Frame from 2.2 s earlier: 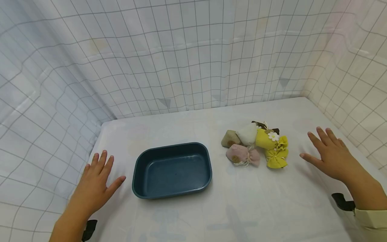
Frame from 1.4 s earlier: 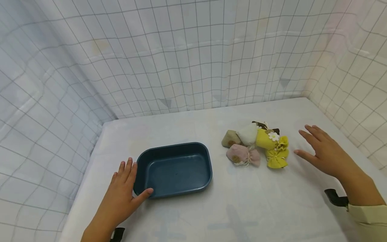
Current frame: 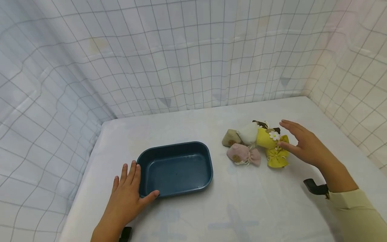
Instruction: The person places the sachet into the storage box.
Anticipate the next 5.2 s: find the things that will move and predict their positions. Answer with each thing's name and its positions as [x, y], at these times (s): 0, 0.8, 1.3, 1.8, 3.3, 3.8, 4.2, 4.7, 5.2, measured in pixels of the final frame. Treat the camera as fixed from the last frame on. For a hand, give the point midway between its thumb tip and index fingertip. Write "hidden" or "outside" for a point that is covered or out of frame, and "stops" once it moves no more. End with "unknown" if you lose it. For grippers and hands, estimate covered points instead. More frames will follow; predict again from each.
right hand: [272, 135] [266, 133] [263, 134] [262, 134] [260, 140] [258, 142] [259, 142] [260, 139] [260, 133]

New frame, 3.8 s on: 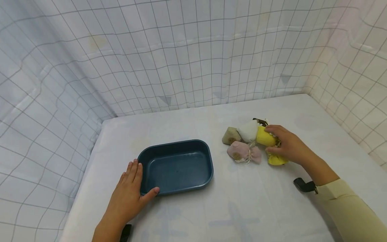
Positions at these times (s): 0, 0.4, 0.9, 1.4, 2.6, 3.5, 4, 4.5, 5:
yellow sachet with white flower: [267, 136] [267, 136] [268, 136] [267, 132] [235, 124] [199, 127] [177, 140] [166, 152] [165, 163]
right hand: [259, 140] [259, 139] [260, 137] [261, 131] [228, 125] [191, 128] [170, 141] [159, 153] [155, 163]

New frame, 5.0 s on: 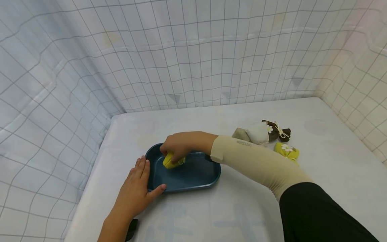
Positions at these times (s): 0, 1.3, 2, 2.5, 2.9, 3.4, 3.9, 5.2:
yellow sachet with white flower: [173, 161] [176, 166] [162, 166] [166, 164] stops
right hand: [164, 161] [164, 167] [154, 166] [153, 157] [186, 136] [236, 130] [262, 130] [277, 151]

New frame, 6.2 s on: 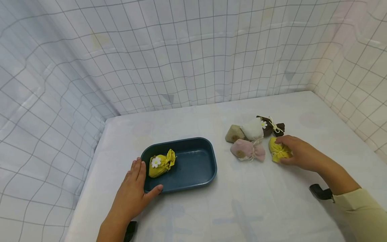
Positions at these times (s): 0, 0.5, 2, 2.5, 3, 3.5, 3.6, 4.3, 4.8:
yellow sachet with white flower: [279, 150] [278, 148] [271, 135] [266, 130] [255, 128] [240, 127] [237, 127] [220, 131] [207, 134]
right hand: [271, 152] [272, 148] [264, 135] [259, 130] [248, 127] [233, 126] [230, 127] [212, 130] [199, 134]

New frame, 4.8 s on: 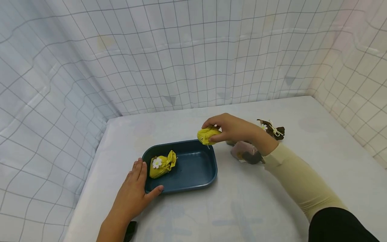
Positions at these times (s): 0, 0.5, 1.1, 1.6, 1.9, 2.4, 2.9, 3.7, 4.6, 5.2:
yellow sachet with white flower: [209, 136] [199, 141] [191, 145] [187, 150] [184, 155] stops
right hand: [200, 136] [190, 141] [182, 145] [177, 149] [174, 154] [170, 156] [171, 150] [195, 136] [241, 139] [245, 148]

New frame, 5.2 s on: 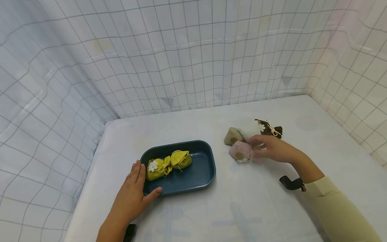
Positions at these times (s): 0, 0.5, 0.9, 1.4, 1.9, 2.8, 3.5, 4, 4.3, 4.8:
pink sachet: [244, 152] [242, 152] [241, 150] [240, 150] [240, 150] [240, 147] [232, 143] [223, 137] [218, 136] [207, 135]
right hand: [243, 149] [240, 151] [237, 151] [237, 151] [234, 150] [235, 148] [232, 141] [223, 137] [219, 136] [207, 136]

